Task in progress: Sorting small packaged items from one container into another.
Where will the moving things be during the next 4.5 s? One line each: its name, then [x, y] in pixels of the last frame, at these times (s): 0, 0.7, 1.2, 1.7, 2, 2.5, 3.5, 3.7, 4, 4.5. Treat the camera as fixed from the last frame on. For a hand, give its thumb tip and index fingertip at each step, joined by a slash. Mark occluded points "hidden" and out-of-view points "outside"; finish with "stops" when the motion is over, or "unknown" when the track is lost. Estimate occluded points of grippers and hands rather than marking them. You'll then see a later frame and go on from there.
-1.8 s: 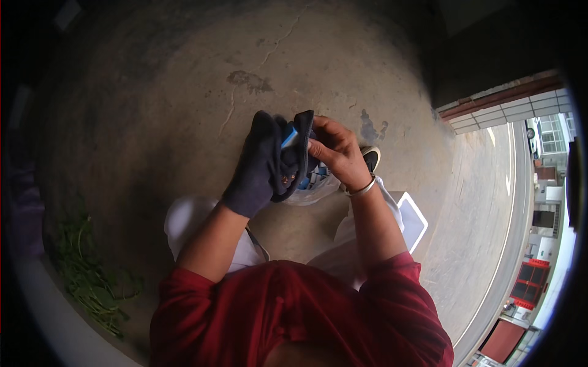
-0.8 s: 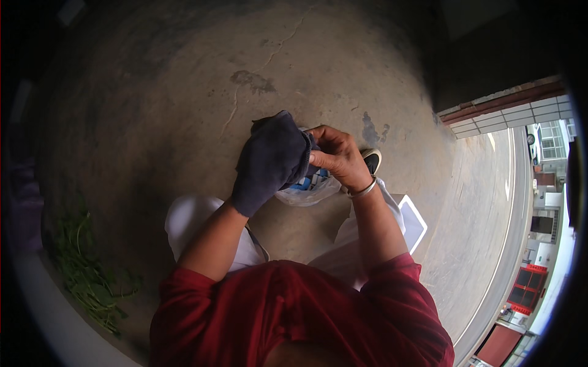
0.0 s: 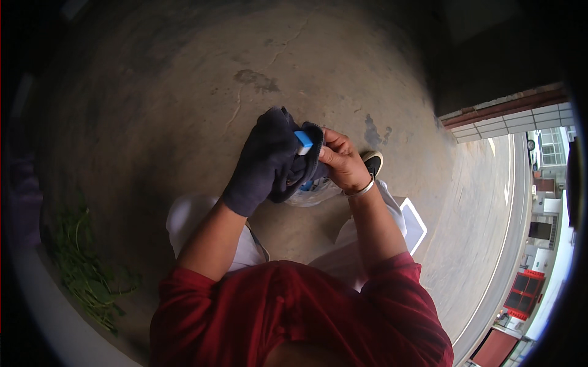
dark purple cloth: [272, 160] [277, 165] [280, 163] [280, 162] [275, 170] [284, 163] [279, 161] stops
blue and white mahjong tile: [303, 141] [312, 151] hidden hidden hidden hidden hidden [306, 140] hidden hidden
left hand: [296, 145]/[291, 124] [306, 167]/[303, 153] [317, 159]/[316, 145] [311, 165]/[310, 137] [311, 167]/[312, 149] [315, 150]/[314, 136] [304, 154]/[287, 121] [308, 154]/[291, 118] [308, 149]/[296, 134] [294, 129]/[303, 133]
right hand: [318, 150]/[302, 133] [309, 168]/[311, 137] [312, 162]/[313, 133] [312, 166]/[313, 135] [307, 172]/[308, 141] [318, 142]/[310, 135] [307, 147]/[306, 133] [316, 139]/[306, 132] [307, 143]/[307, 136] [312, 139]/[312, 139]

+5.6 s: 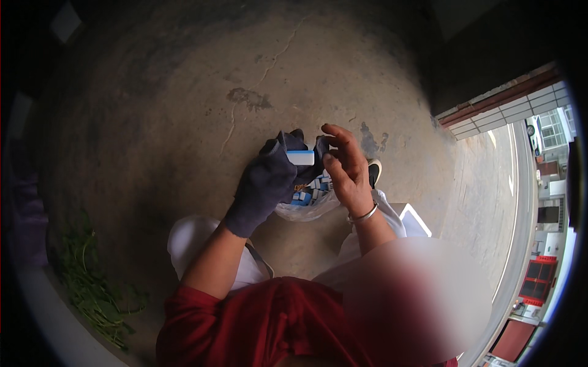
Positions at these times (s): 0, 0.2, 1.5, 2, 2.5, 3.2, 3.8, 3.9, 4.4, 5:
dark purple cloth: [270, 179] [266, 181] [277, 224] [268, 219] [286, 254] [296, 181] [267, 150] [292, 153] [283, 157] [282, 160]
blue and white mahjong tile: [300, 158] [302, 156] [325, 194] [312, 237] [392, 206] hidden hidden hidden hidden hidden
left hand: [305, 171]/[296, 143] [298, 166]/[291, 144] [286, 169]/[324, 199] [292, 204]/[303, 174] [320, 243]/[322, 214] [337, 176]/[350, 127] [301, 134]/[307, 117] [312, 150]/[315, 136] [311, 159]/[313, 138] [310, 155]/[311, 133]
right hand: [319, 159]/[325, 132] [304, 170]/[310, 146] [325, 207]/[326, 190] [313, 247]/[321, 229] [397, 221]/[394, 197] [375, 255]/[377, 253] [402, 234]/[399, 233] [413, 194]/[410, 192] [301, 200]/[297, 197] [298, 221]/[295, 217]

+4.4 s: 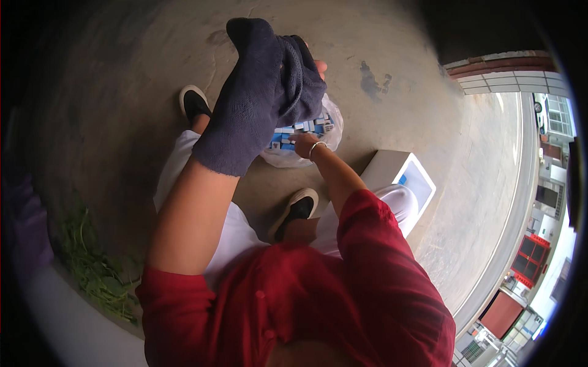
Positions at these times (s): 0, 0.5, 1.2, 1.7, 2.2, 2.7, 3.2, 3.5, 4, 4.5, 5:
dark purple cloth: [260, 94] [259, 97] [248, 104] [266, 91] [316, 161] [310, 148] [301, 140] [293, 143] [296, 142] [299, 148] [313, 150]
blue and white mahjong tile: hidden hidden hidden [354, 101] [364, 141] [365, 141] [341, 131] [326, 126] [319, 145] [303, 120] hidden
left hand: [296, 95]/[298, 70] [295, 89]/[294, 62] [297, 71]/[282, 72] [309, 62]/[308, 80] [363, 144]/[356, 153] [347, 133]/[345, 137] [348, 131]/[335, 126] [317, 92]/[318, 103] [287, 86]/[323, 151] [293, 87]/[330, 110] [355, 152]/[351, 142]
right hand: [293, 144]/[289, 142] [291, 167]/[288, 163] [295, 141]/[300, 135] [361, 125]/[366, 99] [366, 153]/[355, 140] [380, 138]/[354, 153] [344, 149]/[349, 126] [339, 154]/[355, 122] [332, 157]/[327, 140] [342, 163]/[348, 147] [348, 139]/[361, 117]

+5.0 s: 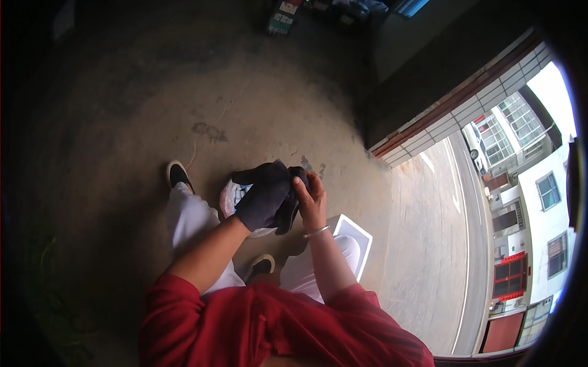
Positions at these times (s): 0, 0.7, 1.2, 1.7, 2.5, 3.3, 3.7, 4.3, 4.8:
blue and white mahjong tile: hidden hidden hidden [281, 180] hidden [296, 184] [297, 185] [299, 188] [290, 184]
left hand: [295, 190]/[292, 185] [265, 159]/[284, 166] [272, 163]/[281, 169] [281, 168]/[282, 164] [274, 159]/[283, 167] [291, 187]/[289, 178] [289, 187]/[293, 182] [292, 202]/[298, 186] [293, 197]/[292, 182]
right hand: [290, 183]/[298, 174] [282, 170]/[285, 159] [271, 184]/[282, 164] [320, 174]/[309, 173] [278, 198]/[286, 170] [301, 189]/[297, 174] [290, 188]/[293, 176] [290, 195]/[292, 180] [291, 196]/[295, 176]

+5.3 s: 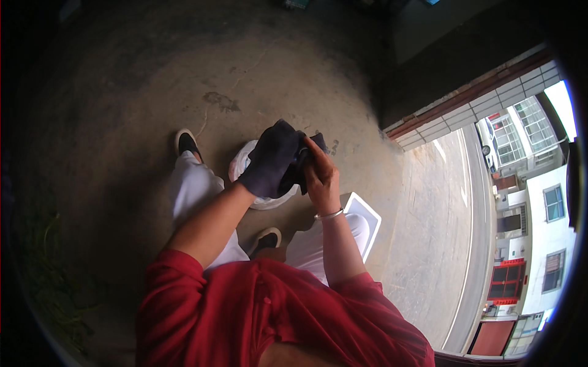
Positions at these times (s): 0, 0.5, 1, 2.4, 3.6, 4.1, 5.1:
dark purple cloth: [277, 160] [268, 157] [268, 157] [277, 163] [286, 163] [286, 164] [290, 167]
left hand: [298, 165]/[298, 147] [293, 162]/[291, 146] [293, 160]/[294, 145] [309, 168]/[302, 163] [310, 166]/[311, 153] [308, 163]/[309, 159] [309, 172]/[309, 166]
right hand: [304, 167]/[302, 140] [288, 161]/[295, 136] [283, 174]/[292, 153] [307, 162]/[307, 156] [329, 161]/[318, 156] [333, 159]/[319, 153] [327, 156]/[314, 160]

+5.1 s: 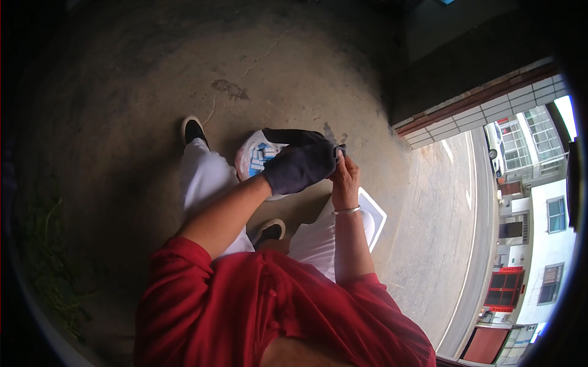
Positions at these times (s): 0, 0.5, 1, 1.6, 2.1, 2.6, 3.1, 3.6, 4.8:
dark purple cloth: [300, 161] [282, 163] [277, 165] [300, 169] [339, 165] [355, 169] [329, 162] [279, 125] [258, 123]
blue and white mahjong tile: hidden [306, 150] [299, 147] hidden hidden hidden hidden [308, 103] [377, 174]
left hand: [320, 166]/[320, 161] [295, 167]/[296, 153] [282, 124]/[296, 143] [322, 146]/[330, 152] [356, 168]/[368, 155] [372, 180]/[382, 172] [356, 176]/[364, 164] [308, 100]/[311, 108] [274, 99]/[281, 106]
right hand: [338, 152]/[325, 155] [301, 164]/[311, 144] [300, 163]/[312, 146] [342, 153]/[339, 145] [380, 151]/[377, 137] [405, 155]/[383, 150] [381, 137]/[358, 143] [313, 129]/[319, 100] [377, 172]/[374, 172]

